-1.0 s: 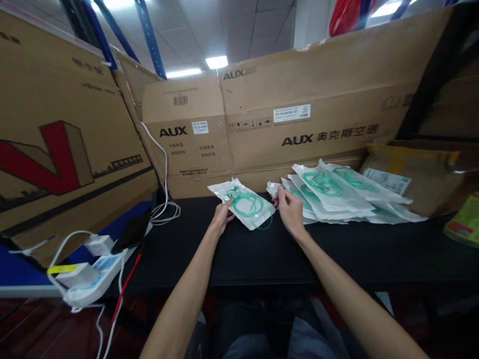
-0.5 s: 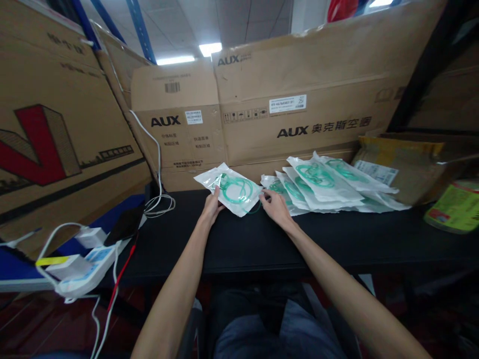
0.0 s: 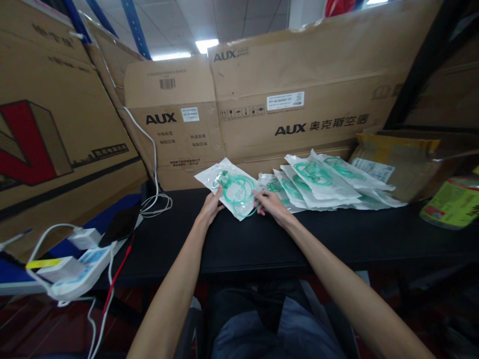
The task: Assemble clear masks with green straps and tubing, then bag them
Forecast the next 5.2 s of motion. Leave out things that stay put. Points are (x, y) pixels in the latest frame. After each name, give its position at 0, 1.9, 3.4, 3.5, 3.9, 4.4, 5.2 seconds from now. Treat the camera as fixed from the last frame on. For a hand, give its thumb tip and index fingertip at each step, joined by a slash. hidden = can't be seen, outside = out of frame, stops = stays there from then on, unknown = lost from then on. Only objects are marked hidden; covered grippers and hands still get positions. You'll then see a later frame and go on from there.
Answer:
white packaging pouch: (231, 186) (211, 191) (240, 191) (241, 192) (242, 191) (237, 192) (237, 192)
coiled green tubing: (239, 191) (269, 185) (269, 181) (269, 180) (268, 181) (258, 193) (251, 230)
clear oxygen mask: (222, 179) (251, 175) (246, 178) (247, 176) (245, 177) (230, 194) (220, 225)
green elastic strap: hidden (246, 190) (242, 191) (241, 191) (240, 192) (229, 211) (221, 243)
left hand: (223, 185)/(226, 188) (205, 193)/(182, 190) (257, 194)/(256, 188) (248, 190)/(245, 183) (239, 194)/(226, 188) (219, 176)/(227, 184) (229, 226)/(232, 218)
right hand: (251, 195)/(251, 195) (283, 168)/(277, 178) (283, 165)/(277, 178) (284, 165)/(277, 178) (282, 166)/(275, 178) (263, 180)/(257, 185) (250, 221)/(251, 216)

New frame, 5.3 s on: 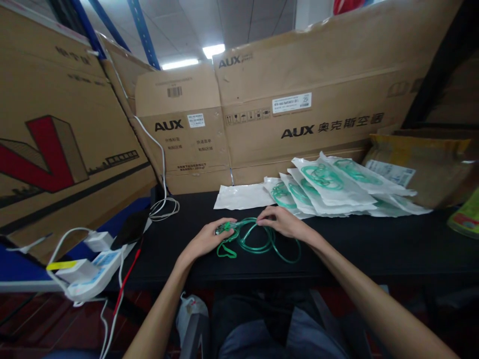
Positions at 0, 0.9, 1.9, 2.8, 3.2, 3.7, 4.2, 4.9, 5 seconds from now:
right hand: (256, 225)/(259, 224) (263, 185)/(264, 196) (275, 181)/(274, 185) (284, 238)/(279, 236) (266, 260)/(274, 271) (252, 255)/(259, 257) (266, 239)/(265, 232) (256, 253)/(253, 255) (250, 253)/(250, 256)

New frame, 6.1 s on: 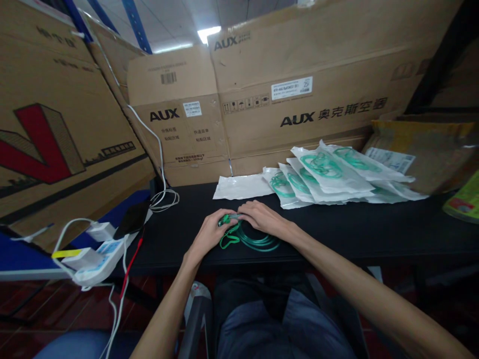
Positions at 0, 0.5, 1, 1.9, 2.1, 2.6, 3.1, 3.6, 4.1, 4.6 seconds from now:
coiled green tubing: (259, 234) (258, 235) (257, 235) (256, 232) (257, 232) (260, 234) (263, 235) (271, 237) (225, 181) (196, 194)
green elastic strap: (230, 239) (230, 241) (231, 239) (222, 242) stops
left hand: (236, 221)/(237, 216) (232, 220)/(234, 219) (225, 223)/(233, 215) (226, 222)/(230, 210) (243, 220)/(237, 209) (251, 219)/(250, 214) (262, 217)/(262, 214) (268, 221)/(266, 217) (216, 175)/(214, 180) (193, 190)/(189, 186)
right hand: (239, 217)/(238, 220) (237, 218)/(237, 222) (238, 214)/(237, 220) (249, 211)/(256, 217) (262, 208)/(263, 214) (268, 228)/(279, 226) (272, 223)/(273, 222) (269, 217)/(268, 215) (282, 203)/(278, 202) (235, 204)/(235, 195)

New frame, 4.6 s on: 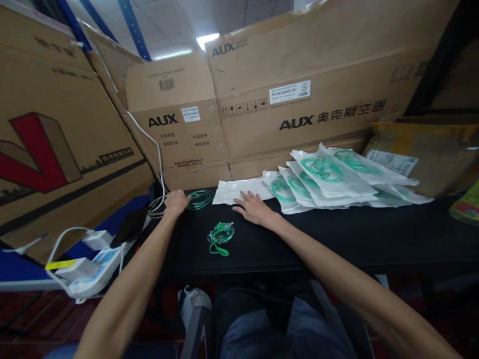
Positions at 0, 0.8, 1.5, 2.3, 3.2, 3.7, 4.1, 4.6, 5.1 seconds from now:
clear oxygen mask: (222, 233) (222, 233) (246, 224) (256, 223) (262, 219) (263, 221) (264, 224) (265, 227) (269, 230)
green elastic strap: (219, 249) (219, 249) (241, 235) (245, 237) (240, 233) (255, 227) (249, 228) (252, 230) (246, 227)
left hand: (193, 195)/(189, 190) (212, 199)/(209, 195) (239, 218)/(246, 214) (241, 224)/(247, 215) (239, 226)/(241, 214) (252, 229)/(257, 234) (255, 228)/(255, 233) (256, 234)/(259, 232) (238, 225)/(238, 230)
right hand: (236, 210)/(236, 200) (238, 206)/(239, 198) (251, 223)/(246, 219) (248, 236)/(251, 217) (254, 229)/(260, 206) (256, 231)/(257, 205) (254, 238)/(259, 213) (257, 238)/(255, 219) (265, 237)/(266, 228)

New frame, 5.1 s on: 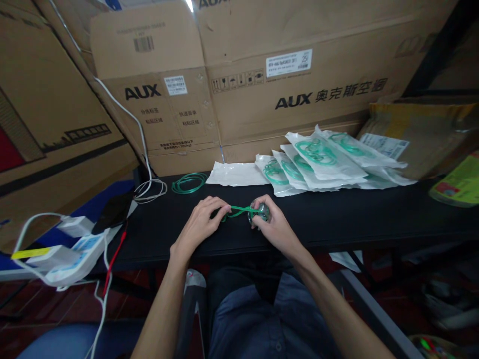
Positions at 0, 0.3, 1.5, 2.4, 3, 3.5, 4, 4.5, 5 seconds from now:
clear oxygen mask: (260, 213) (261, 211) (263, 211) (260, 212) (254, 216) (248, 213) (247, 214) (250, 219) (250, 218)
green elastic strap: (237, 210) (222, 210) (242, 238) (165, 224) (160, 226) stops
left hand: (228, 208)/(229, 214) (210, 199)/(212, 203) (253, 230)/(245, 244) (163, 220)/(160, 220) (250, 205)/(253, 213) (238, 204)/(243, 216) (235, 211)/(242, 212) (240, 219)/(245, 216) (240, 216)/(239, 214)
right hand: (256, 220)/(257, 210) (256, 218)/(257, 207) (259, 216)/(258, 204) (254, 215)/(252, 196) (245, 221)/(242, 202) (248, 215)/(245, 205) (244, 217)/(243, 207) (246, 219)/(246, 214) (248, 216)/(244, 211)

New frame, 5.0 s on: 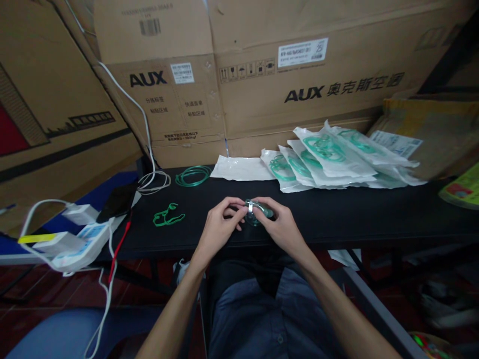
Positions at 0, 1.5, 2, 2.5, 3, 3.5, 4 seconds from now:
small metal nose clip: (250, 207) (250, 208) (249, 209) (246, 208) (244, 207) (214, 212) (189, 216)
left hand: (246, 209)/(245, 207) (252, 217)/(252, 203) (253, 219)/(253, 206) (249, 214)/(249, 205) (244, 210)/(248, 201) (202, 219)/(198, 215) (177, 224)/(180, 212)

